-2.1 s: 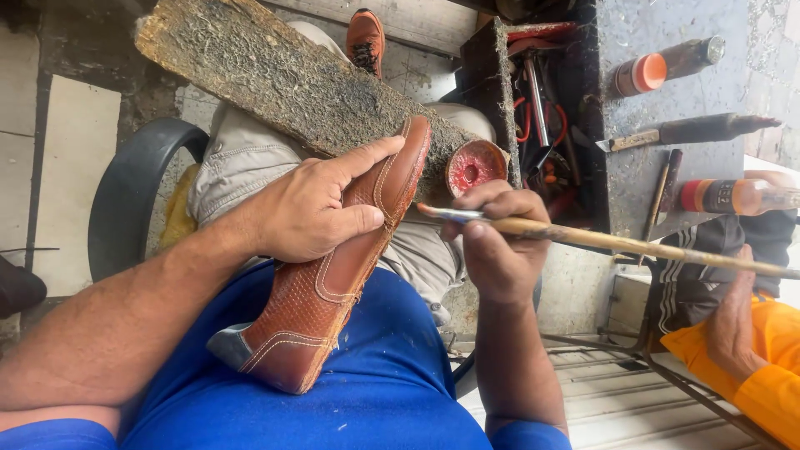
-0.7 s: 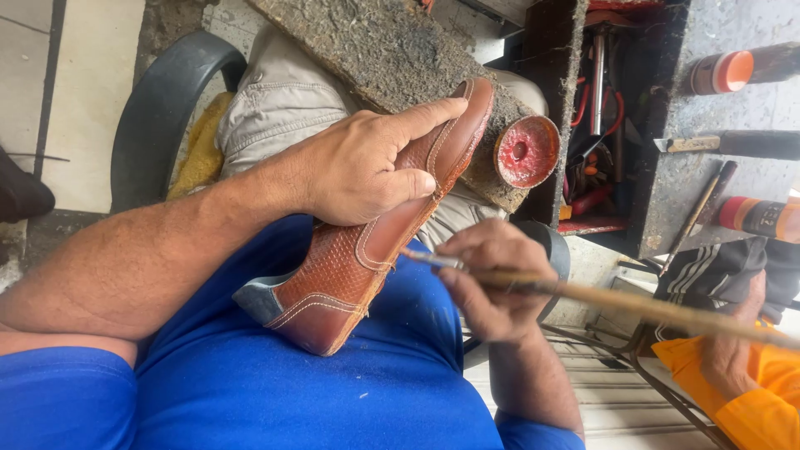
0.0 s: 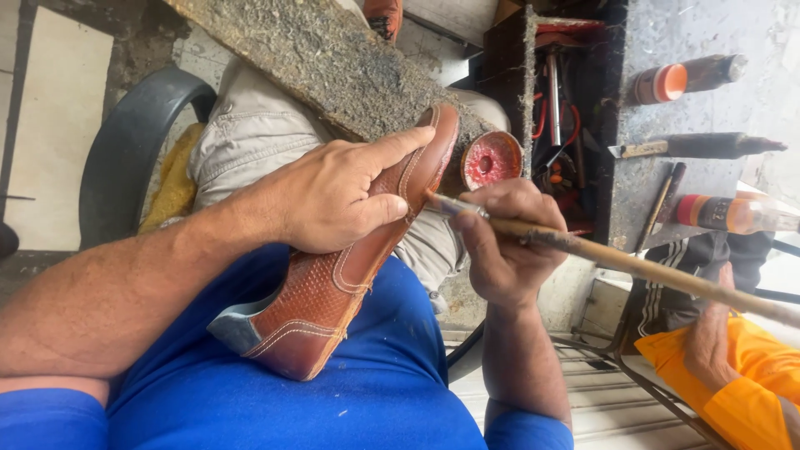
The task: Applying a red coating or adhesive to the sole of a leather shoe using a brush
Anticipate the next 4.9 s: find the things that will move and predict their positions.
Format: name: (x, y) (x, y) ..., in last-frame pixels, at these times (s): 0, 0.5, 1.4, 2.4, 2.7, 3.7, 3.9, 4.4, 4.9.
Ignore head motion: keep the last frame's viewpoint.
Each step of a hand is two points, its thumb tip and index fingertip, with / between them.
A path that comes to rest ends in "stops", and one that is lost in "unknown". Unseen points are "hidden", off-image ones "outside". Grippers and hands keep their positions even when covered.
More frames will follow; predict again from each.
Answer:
brown leather shoe: (352, 256) (355, 256) (356, 256) (365, 257) (370, 252) (369, 146) (341, 131) (345, 169) (360, 172)
long wooden-handled brush: (619, 260) (579, 277) (553, 297) (677, 224) (670, 174) (559, 199) (603, 256) (691, 322) (608, 310)
left hand: (399, 206)/(426, 127) (396, 206)/(423, 128) (393, 206)/(422, 131) (396, 213)/(435, 135) (403, 214)/(441, 136) (342, 173)/(367, 104) (369, 117)/(355, 109) (327, 174)/(346, 121) (322, 188)/(340, 131)
right hand: (464, 211)/(493, 211) (426, 259)/(453, 254) (406, 289)/(433, 280) (514, 171)/(546, 169) (534, 147)/(552, 141) (443, 255)/(423, 233) (491, 237)/(489, 223) (577, 206)/(586, 204) (564, 200)/(568, 198)

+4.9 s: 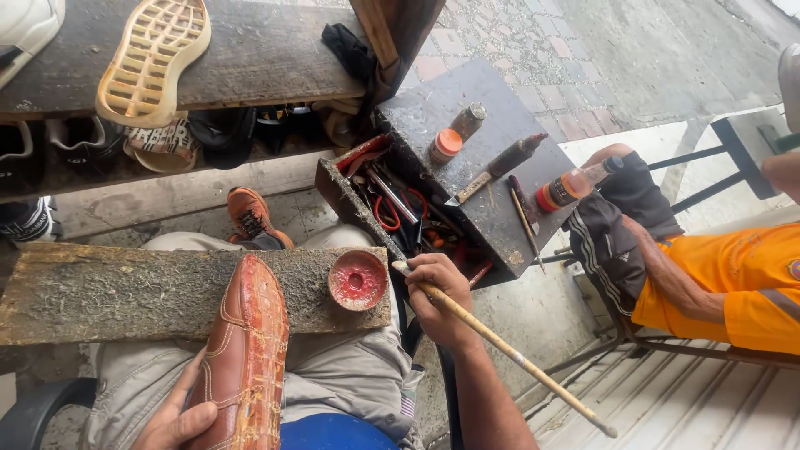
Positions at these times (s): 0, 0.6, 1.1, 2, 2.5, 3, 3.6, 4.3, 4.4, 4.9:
long wooden-handled brush: (500, 345) (504, 301) (501, 271) (453, 265) (460, 282) (492, 283) (419, 317) (413, 300) (400, 297) (391, 337)
left hand: (208, 407)/(216, 342) (230, 389)/(235, 335) (241, 396)/(227, 336) (243, 392)/(231, 331) (253, 388)/(232, 328) (264, 391)/(242, 331) stops
right hand: (410, 281)/(409, 280) (406, 272)/(407, 272) (397, 278)/(396, 269) (408, 265)/(414, 266) (407, 275)/(417, 267) (435, 239)/(422, 252) (322, 382)/(343, 361) (310, 341)/(326, 327) (300, 362)/(317, 348) (287, 405)/(311, 394)

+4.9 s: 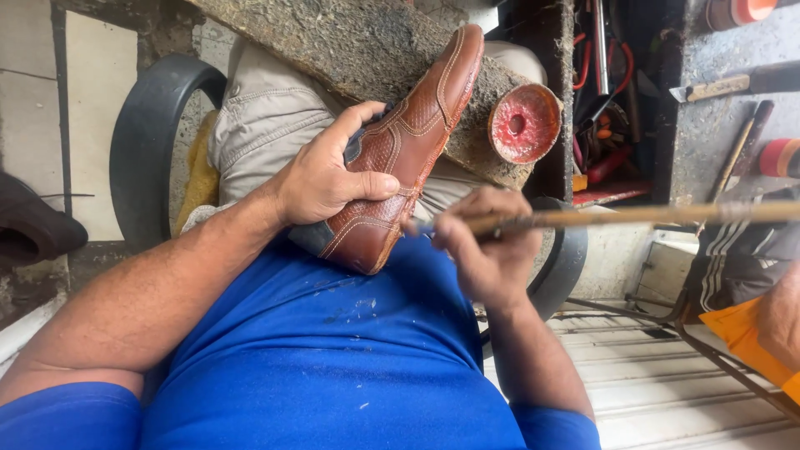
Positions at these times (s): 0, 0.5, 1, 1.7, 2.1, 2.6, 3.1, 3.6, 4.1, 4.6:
brown leather shoe: (400, 156) (397, 157) (397, 161) (394, 158) (394, 158) (399, 160) (400, 158) (385, 147) (386, 151) (385, 156)
long wooden-handled brush: (606, 217) (601, 229) (650, 174) (660, 208) (657, 180) (640, 147) (586, 225) (606, 159) (643, 106) (602, 30)
left hand: (404, 185)/(391, 104) (404, 185)/(392, 107) (400, 182)/(388, 105) (402, 181)/(390, 104) (401, 183)/(389, 105) (403, 183)/(390, 105) (401, 184)/(388, 104) (363, 165)/(370, 110) (361, 165)/(370, 112) (357, 170)/(373, 120)
right hand: (436, 218)/(460, 220) (427, 227)/(456, 222) (472, 138)/(496, 135) (479, 126)/(496, 140) (459, 146)/(482, 152) (456, 174)/(478, 169) (409, 271)/(431, 267) (420, 166)/(443, 181) (453, 94)/(463, 98) (446, 95)/(461, 90)

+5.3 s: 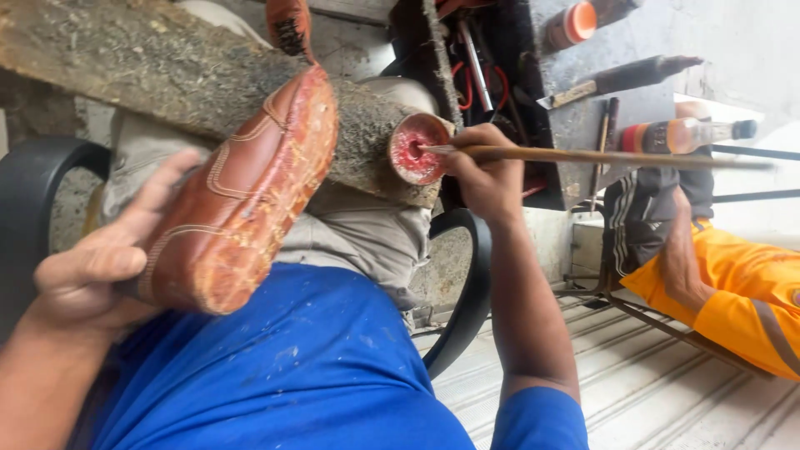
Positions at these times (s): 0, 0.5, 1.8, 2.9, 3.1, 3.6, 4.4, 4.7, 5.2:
brown leather shoe: (244, 194) (227, 172) (281, 138) (312, 167) (315, 164) (311, 151) (306, 178) (314, 178) (313, 159)
long wooden-handled brush: (594, 157) (564, 107) (704, 133) (582, 128) (580, 193) (543, 318) (566, 140) (559, 154) (574, 289)
left hand: (127, 261)/(202, 157) (169, 290)/(133, 150) (249, 185)/(241, 109) (249, 215)/(302, 164) (248, 191)/(298, 151) (247, 166)/(295, 122) (273, 217)/(300, 195) (296, 215)/(308, 195) (261, 175)/(299, 139)
right hand: (445, 152)/(453, 146) (445, 134)/(457, 135) (629, 97)/(647, 124) (407, 176)/(439, 151) (403, 216)/(445, 195) (388, 259)/(426, 263) (395, 175)/(425, 159) (396, 210)/(432, 185) (395, 257)/(435, 260)

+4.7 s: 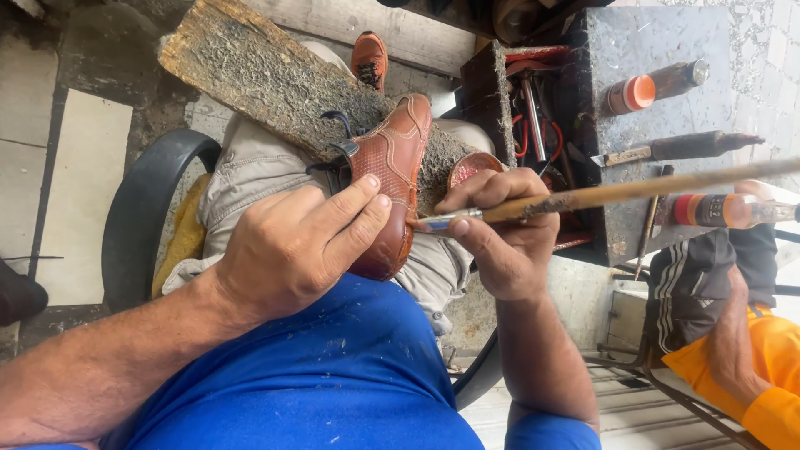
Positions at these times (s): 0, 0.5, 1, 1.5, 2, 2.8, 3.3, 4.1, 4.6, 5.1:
brown leather shoe: (389, 185) (392, 169) (401, 154) (410, 139) (404, 125) (387, 176) (361, 178) (367, 188) (365, 181) (358, 162)
long wooden-handled brush: (606, 194) (609, 313) (648, 298) (631, 338) (556, 321) (627, 193) (567, 233) (567, 207) (564, 285) (570, 198)
left hand: (369, 213)/(381, 198) (348, 176)/(385, 152) (352, 161)/(396, 124) (384, 156)/(415, 94) (372, 138)/(388, 100) (329, 200)/(373, 183) (309, 221)/(328, 199) (329, 228)/(343, 227) (298, 211)/(342, 188) (327, 212)/(316, 167)
right hand: (453, 223)/(486, 207) (447, 262)/(482, 270) (483, 228)/(508, 238) (467, 227)/(498, 236) (451, 208)/(463, 226) (456, 187)/(483, 180) (406, 240)/(432, 226) (417, 225)/(445, 209) (408, 283)/(433, 282) (409, 180)/(441, 174)

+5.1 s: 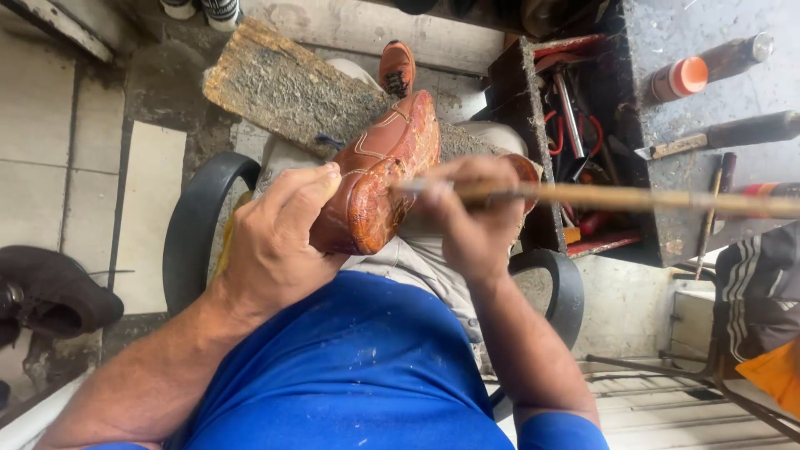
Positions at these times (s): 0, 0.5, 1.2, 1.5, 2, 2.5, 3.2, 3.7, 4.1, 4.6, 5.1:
brown leather shoe: (380, 172) (369, 164) (376, 125) (378, 113) (398, 128) (406, 157) (426, 168) (455, 219) (452, 236) (458, 235) (460, 234)
long wooden-handled brush: (600, 196) (670, 202) (664, 161) (646, 192) (635, 221) (743, 218) (677, 181) (790, 198) outside outside outside
left hand: (353, 222)/(340, 179) (336, 216)/(317, 151) unknown
right hand: (430, 187)/(462, 179) (496, 166)/(518, 172) (524, 176)/(535, 176) (557, 181)/(569, 180) (570, 182)/(562, 186) (650, 159)/(646, 167) (540, 140)/(558, 133) (616, 145)/(642, 136) (623, 137)/(656, 116) (585, 203)/(631, 189) (623, 148)/(662, 150)

